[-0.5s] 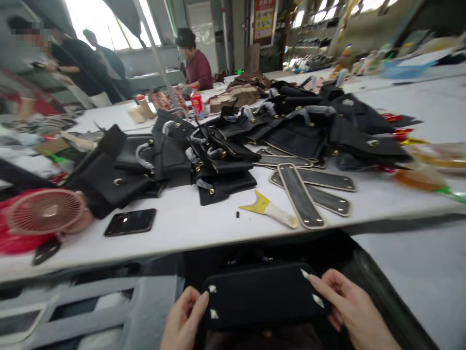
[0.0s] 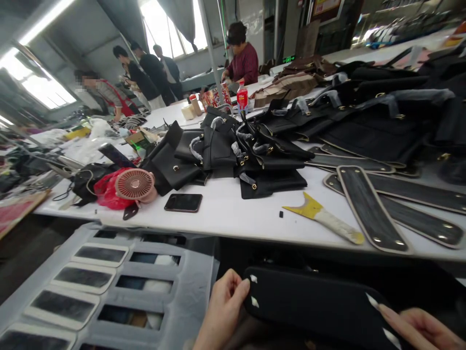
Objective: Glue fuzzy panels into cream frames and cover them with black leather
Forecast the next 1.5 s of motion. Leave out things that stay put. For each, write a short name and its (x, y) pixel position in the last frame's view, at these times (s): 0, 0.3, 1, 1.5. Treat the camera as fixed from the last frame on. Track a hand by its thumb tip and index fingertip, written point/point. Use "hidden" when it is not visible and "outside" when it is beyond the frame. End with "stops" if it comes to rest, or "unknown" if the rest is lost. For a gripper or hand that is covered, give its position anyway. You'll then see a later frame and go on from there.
black leather panel with white corner tabs: (317, 306) (314, 307) (304, 299) (305, 302)
left hand: (248, 277)/(240, 294) (247, 276)/(240, 292) (248, 280)/(241, 265) (256, 295)/(266, 272)

